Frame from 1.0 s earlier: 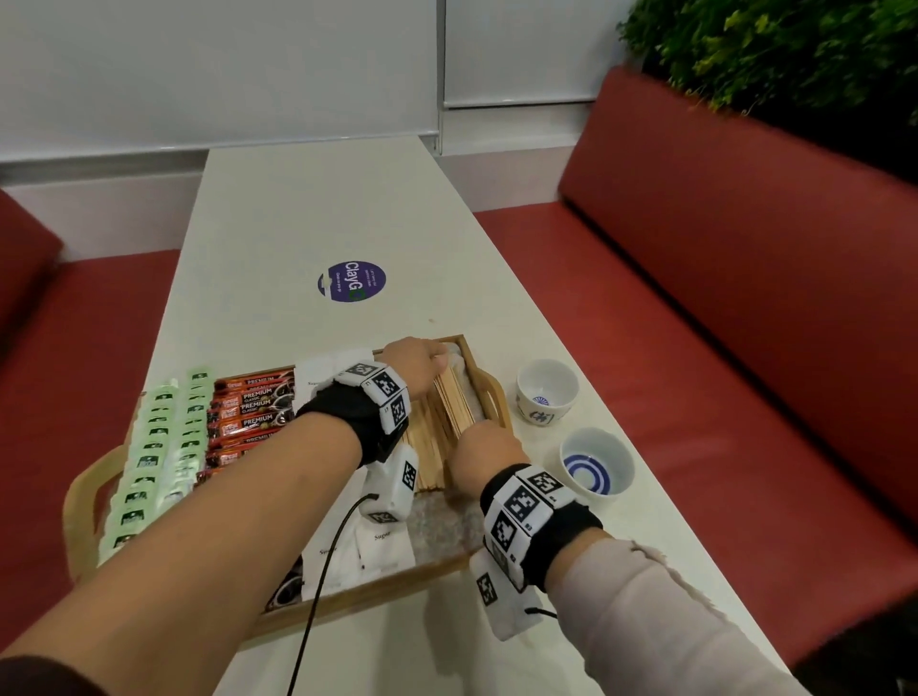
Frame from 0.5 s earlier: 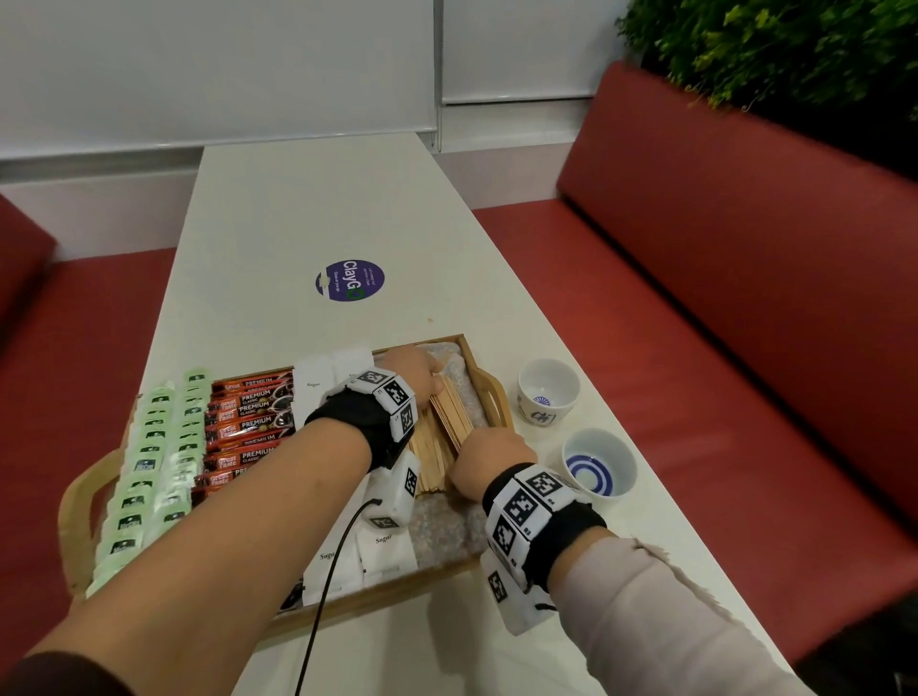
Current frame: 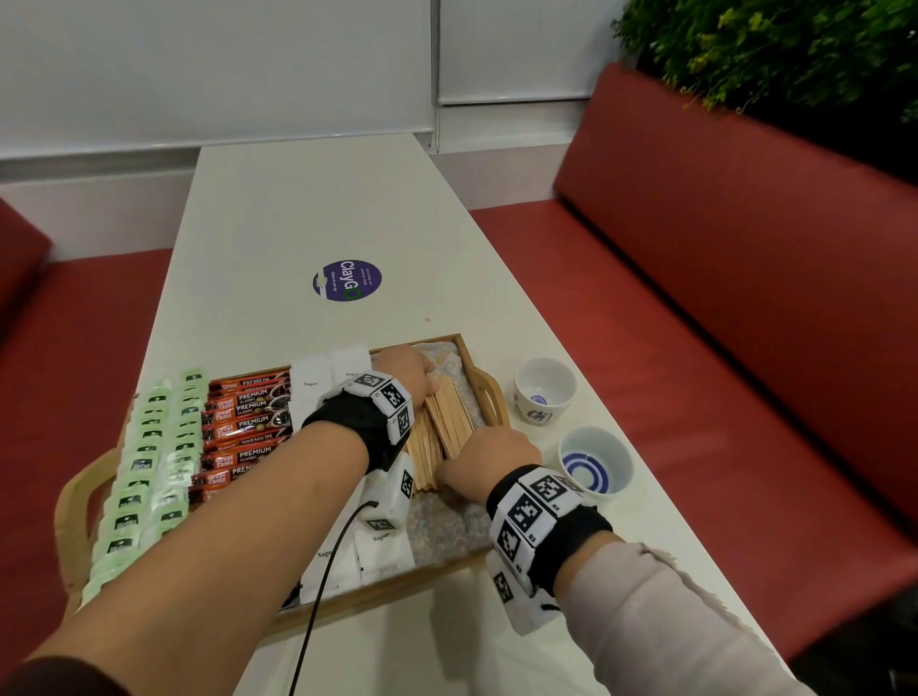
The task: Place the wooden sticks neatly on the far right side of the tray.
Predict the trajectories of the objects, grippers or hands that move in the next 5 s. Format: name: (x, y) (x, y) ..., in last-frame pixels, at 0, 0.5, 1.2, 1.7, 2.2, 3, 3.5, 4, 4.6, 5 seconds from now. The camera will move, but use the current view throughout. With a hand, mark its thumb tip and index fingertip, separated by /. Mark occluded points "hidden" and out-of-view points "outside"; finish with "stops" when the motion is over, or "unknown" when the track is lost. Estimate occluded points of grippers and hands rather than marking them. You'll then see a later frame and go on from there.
bunch of wooden sticks: (446, 420) (443, 426) (440, 433) (441, 432) (441, 432) (402, 335) stops
wooden tray with sachets: (290, 481) (290, 481) (290, 481) (290, 481) (290, 481) (290, 481) (304, 501) (311, 480) (307, 399) (303, 367)
left hand: (433, 380)/(428, 364) (423, 373)/(424, 363) (416, 384)/(430, 354) (415, 479)/(428, 367) (439, 471)/(426, 366) (254, 407)/(274, 381) (84, 511)/(105, 461) (83, 488)/(97, 479) (117, 424)/(114, 393) (129, 390)/(121, 365)
right hand: (443, 465)/(474, 463) (432, 469)/(477, 466) (486, 460)/(489, 462) (486, 471)/(487, 460) (486, 480)/(488, 457) (496, 407)/(496, 391) (490, 404)/(497, 374) (490, 394)/(474, 378) (461, 335)/(453, 325) (451, 313)/(447, 305)

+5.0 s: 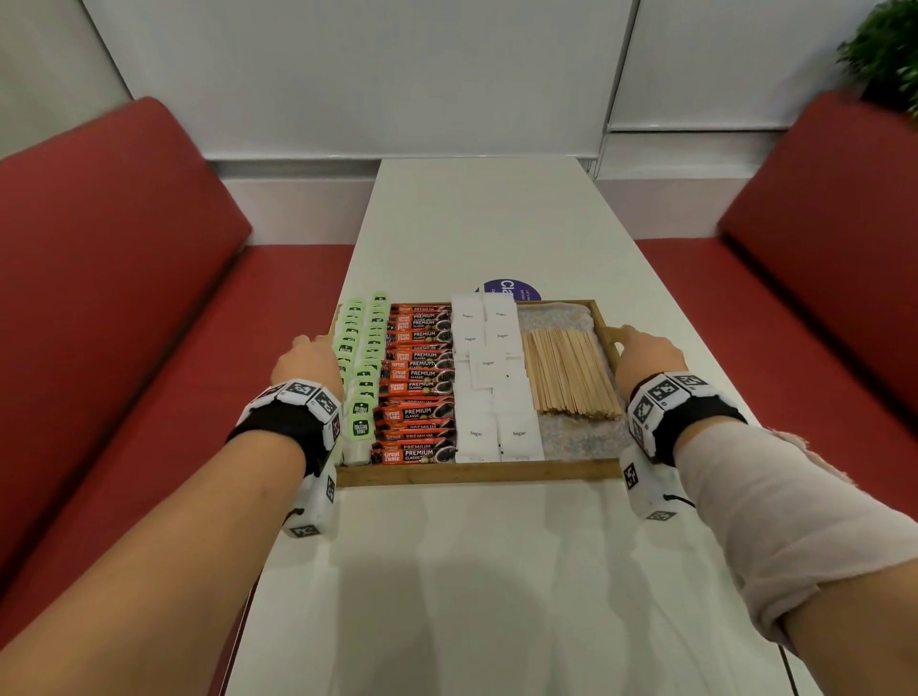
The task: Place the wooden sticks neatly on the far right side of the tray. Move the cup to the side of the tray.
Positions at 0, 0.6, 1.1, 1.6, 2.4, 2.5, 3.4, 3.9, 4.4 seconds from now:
white cup with printed lettering: (757, 477) (757, 477) (757, 477) (757, 477) (769, 471) (767, 468) (671, 362) (665, 350) (665, 347)
white cup with blue rings: (827, 584) (827, 584) (827, 584) (818, 596) (811, 585) (811, 581) (707, 436) (694, 420) (684, 413)
left hand: (323, 376)/(318, 351) (323, 372)/(320, 321) (519, 457)/(517, 406) (706, 514)/(682, 451) (781, 504)/(775, 427) (782, 503)/(768, 426) (676, 372)/(664, 341) (672, 356)/(653, 341) (669, 355)/(655, 347)
right hand: (631, 356)/(625, 345) (633, 357)/(637, 318) (769, 472)/(784, 420) (823, 612)/(863, 528) (808, 629)/(829, 555) (809, 626)/(827, 555) (700, 464)/(722, 417) (686, 446)/(707, 401) (678, 436)/(696, 381)

